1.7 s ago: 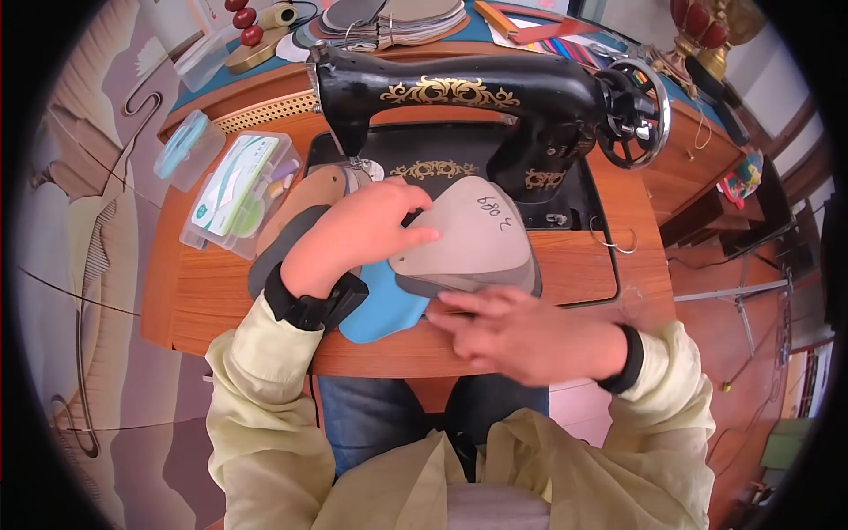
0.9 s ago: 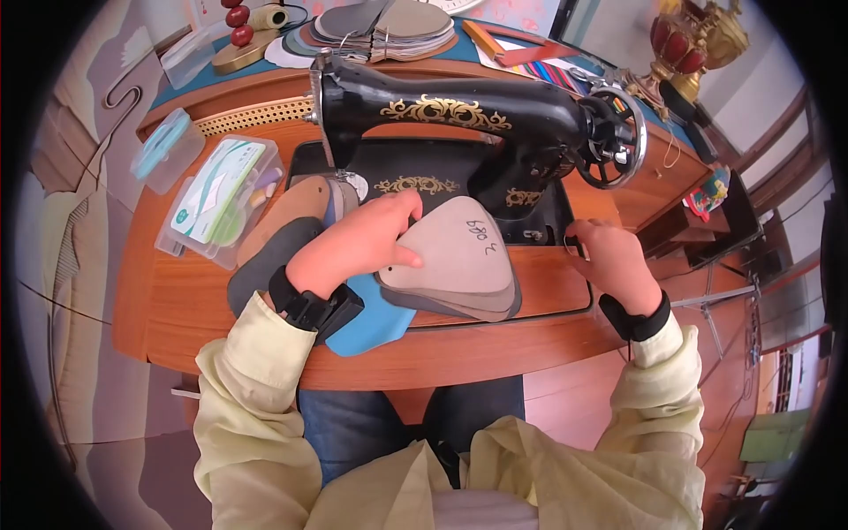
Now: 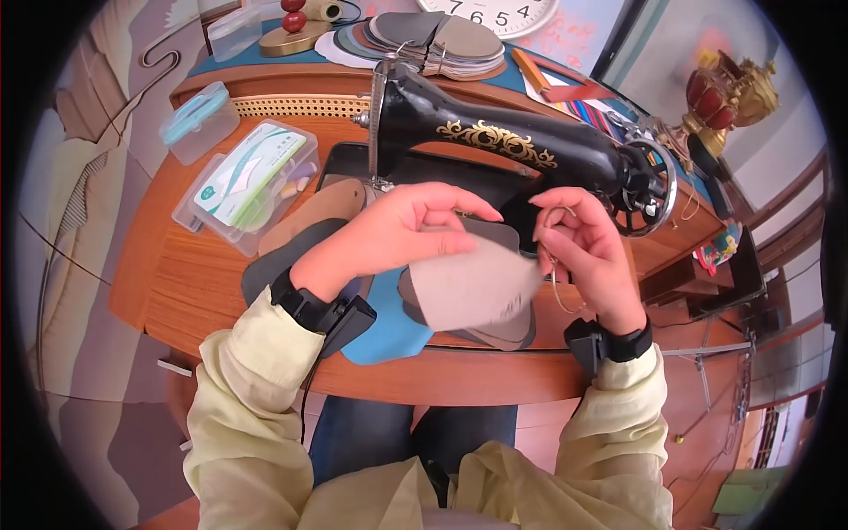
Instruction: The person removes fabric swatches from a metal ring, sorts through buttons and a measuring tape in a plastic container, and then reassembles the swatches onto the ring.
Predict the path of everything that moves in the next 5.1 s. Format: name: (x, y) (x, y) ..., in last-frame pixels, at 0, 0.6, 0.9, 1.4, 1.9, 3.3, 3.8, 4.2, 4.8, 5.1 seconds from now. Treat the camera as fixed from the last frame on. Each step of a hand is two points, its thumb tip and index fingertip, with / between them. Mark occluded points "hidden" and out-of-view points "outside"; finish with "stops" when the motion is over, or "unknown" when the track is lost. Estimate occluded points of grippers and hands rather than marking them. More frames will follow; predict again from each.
hinged metal ring: (551, 258) (517, 258) (516, 258) (519, 248) (531, 261) (526, 246) (525, 235) (533, 241) (561, 245) (539, 249)
beige swatch marked 3089: (470, 282) (472, 280) (481, 279) (476, 269) (482, 292) (491, 290) (487, 285) (488, 288) (469, 298) (472, 296)
left hand: (471, 243)/(489, 218) (458, 253)/(474, 215) (469, 263)/(487, 220) (457, 234)/(467, 218) (466, 250)/(481, 238) (474, 253)/(494, 224) (468, 254)/(492, 209) (471, 273)/(492, 240) (437, 243)/(438, 209) (447, 234)/(441, 214)
right hand: (545, 238)/(537, 202) (514, 258)/(498, 230) (513, 262)/(497, 234) (516, 259)/(513, 241) (528, 277)/(544, 263) (532, 244)/(529, 234) (520, 243)/(519, 226) (522, 241)/(521, 230) (582, 237)/(563, 238) (547, 243)/(537, 243)

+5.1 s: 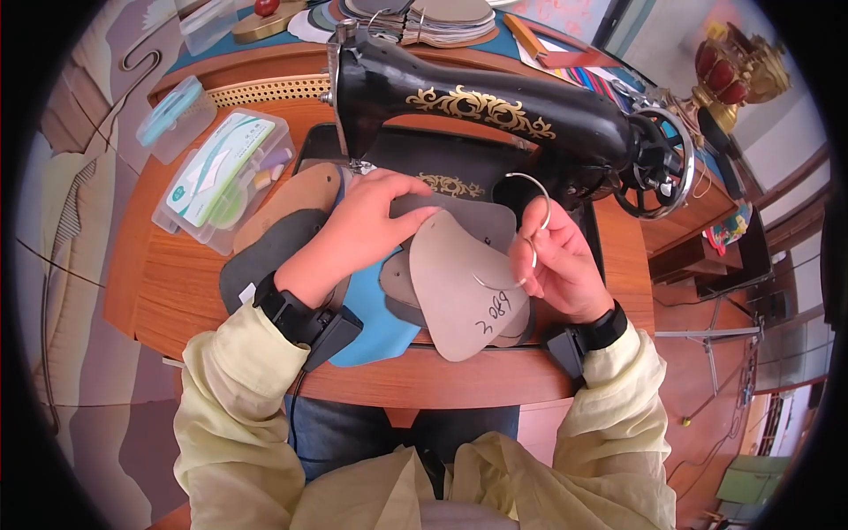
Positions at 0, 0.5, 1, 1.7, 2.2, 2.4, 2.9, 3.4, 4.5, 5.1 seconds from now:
hinged metal ring: (533, 238) (551, 222) (530, 227) (524, 219) (519, 226) (525, 226) (525, 224) (528, 219) (585, 248) (622, 275)
beige swatch marked 3089: (461, 288) (460, 372) (460, 314) (447, 287) (467, 303) (475, 306) (479, 307) (481, 300) (511, 319) (556, 309)
gray swatch marked 3090: (473, 221) (473, 221) (473, 221) (473, 221) (473, 221) (473, 221) hidden hidden (460, 241) (479, 205)
left hand: (430, 219)/(424, 195) (426, 334)/(454, 331) (446, 259)/(458, 244) (416, 215)/(415, 212) (451, 240)/(467, 225) (451, 249)/(476, 222) (451, 254)/(485, 217) (455, 245)/(484, 221) (414, 223)/(401, 196) (437, 206)/(433, 177)
right hand: (544, 230)/(532, 229) (563, 211)/(550, 214) (536, 221)/(518, 227) (526, 213)/(510, 223) (524, 230)/(504, 227) (531, 228)/(512, 225) (521, 234)/(509, 223) (514, 228)/(510, 211) (570, 272)/(573, 262) (612, 269)/(614, 257)

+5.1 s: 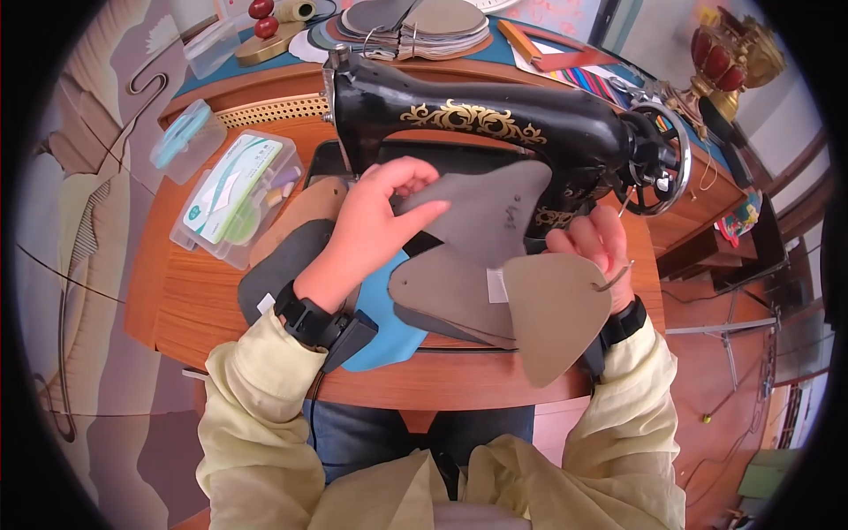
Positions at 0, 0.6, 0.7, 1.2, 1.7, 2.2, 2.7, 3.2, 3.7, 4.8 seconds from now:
hinged metal ring: (617, 273) (650, 253) (635, 253) (554, 269) (550, 244) (627, 213) (641, 208) (649, 211) (642, 214) (594, 224)
beige swatch marked 3089: (554, 309) (576, 288) (565, 288) (507, 310) (508, 292) (554, 225) (579, 326) hidden hidden (564, 281)
gray swatch marked 3090: (480, 212) (437, 203) (437, 199) (485, 223) (513, 223) (588, 281) (579, 252) (603, 268) (597, 265) (560, 274)
taupe swatch with white label: (453, 291) (453, 291) (453, 291) (453, 291) (453, 291) (477, 279) (457, 238) (446, 222) (428, 193) (451, 302)
brown swatch marked 3088: (477, 335) (477, 335) (477, 335) (477, 335) (477, 335) (477, 335) (433, 290) (395, 288) (434, 279) (376, 273)
left hand: (439, 216)/(433, 188) (420, 178)/(404, 133) (416, 176)/(408, 141) (453, 217)/(472, 191) (463, 238)/(490, 225) (431, 279)/(423, 245) (431, 210)/(429, 191) (413, 171)/(423, 158) (375, 149)/(385, 136) (350, 245)/(342, 225)
right hand: (606, 267)/(610, 255) (638, 245)/(640, 236) (623, 252)/(626, 238) (548, 280)/(548, 264) (552, 252)/(552, 239) (621, 237)/(624, 221) (638, 234)/(637, 213) (651, 226)/(653, 204) (649, 227)/(648, 206) (596, 229)/(597, 216)

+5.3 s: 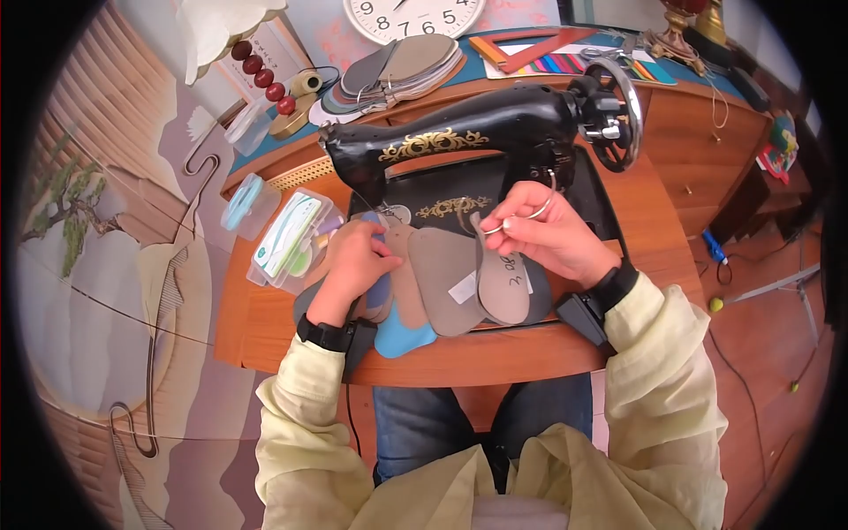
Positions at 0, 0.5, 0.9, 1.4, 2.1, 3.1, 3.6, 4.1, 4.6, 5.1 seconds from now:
hinged metal ring: (511, 221) (506, 217) (501, 214) (479, 218) (453, 223) (438, 225) (436, 224) (437, 225) (441, 227) (462, 243)
beige swatch marked 3089: (504, 278) (504, 280) (506, 273) (483, 266) (454, 256) (436, 252) (434, 251) (433, 252) (428, 255) hidden
gray swatch marked 3090: (478, 245) (477, 233) (467, 219) hidden hidden hidden hidden hidden hidden hidden
brown swatch marked 3088: (404, 278) (386, 245) (415, 284) (492, 260) (505, 259) (523, 277) (518, 270) (509, 280) (478, 283) (462, 296)
left hand: (397, 262)/(382, 240) (366, 227)/(357, 216) (354, 228)/(363, 220) (466, 207)/(461, 200) (431, 231)/(433, 218) (424, 234)/(422, 223) (422, 232)/(419, 221) (423, 234)/(423, 223) (426, 236)/(425, 225) (440, 254)/(442, 241)
right hand: (507, 220)/(499, 213) (512, 216)/(500, 209) (503, 215)/(493, 206) (504, 204)/(486, 182) (498, 228)/(471, 206) (497, 224)/(481, 203) (500, 224)/(486, 202) (501, 223)/(492, 204) (481, 233)/(477, 213) (474, 239)/(474, 229)

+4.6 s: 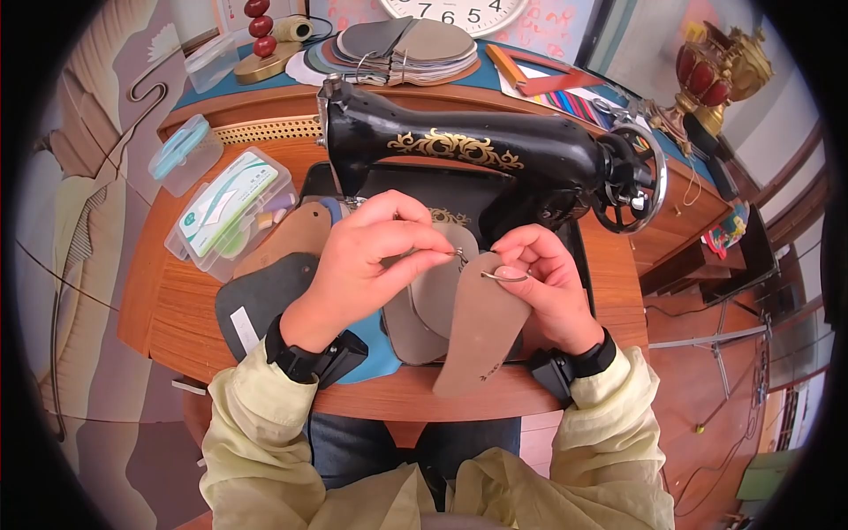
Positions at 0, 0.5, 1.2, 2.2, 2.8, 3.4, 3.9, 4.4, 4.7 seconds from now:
hinged metal ring: (461, 254) (480, 279) (483, 294) (485, 293) (495, 269) (487, 276) (399, 261) (446, 254) (479, 268)
beige swatch marked 3089: (437, 285) hidden hidden (444, 324) hidden hidden (450, 238) (432, 287) (453, 300)
gray swatch marked 3090: hidden hidden hidden hidden hidden (461, 275) (436, 290) (411, 305) (421, 311)
brown swatch marked 3088: (482, 325) (461, 335) (462, 341) (470, 346) (460, 333) (465, 335) (420, 290) (437, 269) (462, 292)
left hand: (437, 260)/(443, 249) (448, 284)/(461, 273) (453, 296)/(466, 284) (454, 303)/(460, 291) (445, 279)/(471, 239) (447, 275)/(468, 233) (379, 198)/(399, 198) (411, 212)/(427, 212) (442, 242)/(460, 234)
right hand: (504, 273)/(503, 248) (494, 278)/(495, 266) (494, 288)/(497, 277) (488, 284)/(492, 275) (484, 287)/(487, 269) (497, 287)/(495, 276) (496, 282)/(490, 242) (476, 315)/(472, 250) (496, 294)/(483, 253)

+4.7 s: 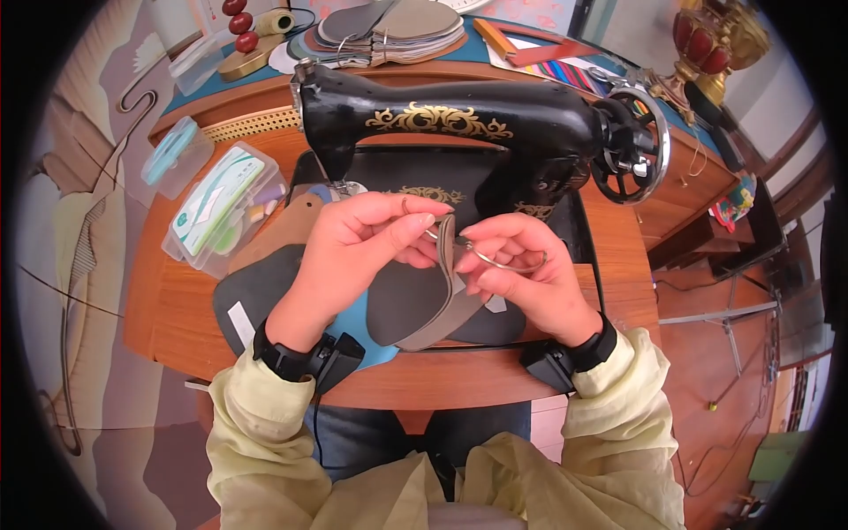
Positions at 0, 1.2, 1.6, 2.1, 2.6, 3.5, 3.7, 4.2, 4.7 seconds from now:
hinged metal ring: (468, 245) (533, 207) (536, 211) (536, 209) (529, 222) (507, 231) (507, 232) (509, 227) (509, 235)
beige swatch marked 3089: (441, 281) (472, 284) (475, 288) (475, 288) (476, 289) hidden hidden hidden (489, 294)
gray swatch marked 3090: (408, 294) (459, 281) (463, 286) (464, 287) (465, 288) (477, 317) (479, 315) (477, 314) (470, 302)
brown swatch marked 3088: (450, 272) hidden hidden hidden hidden (481, 263) (485, 265) (484, 265) (509, 304)
charcoal swatch with white label: (252, 294) (281, 302) (241, 282) (212, 244) (306, 273) stops
tan orange swatch: (285, 227) (285, 227) (285, 227) (285, 227) (285, 227) (300, 231) (296, 233) (295, 230) (361, 267)
left hand: (425, 220)/(446, 210) (267, 307)/(262, 257) (232, 291)/(222, 247) (174, 231)/(168, 185) (275, 247)/(271, 204) (280, 266)/(265, 233) (279, 268)/(262, 232) (250, 239)/(241, 231) (268, 238)/(261, 233)
right hand: (487, 272)/(472, 229) (541, 226)/(527, 224) (543, 225)/(531, 228) (542, 225)/(531, 229) (537, 232)/(526, 233) (570, 198)/(491, 220) (570, 200)/(487, 219) (571, 196)/(487, 216) (520, 252)/(505, 247)

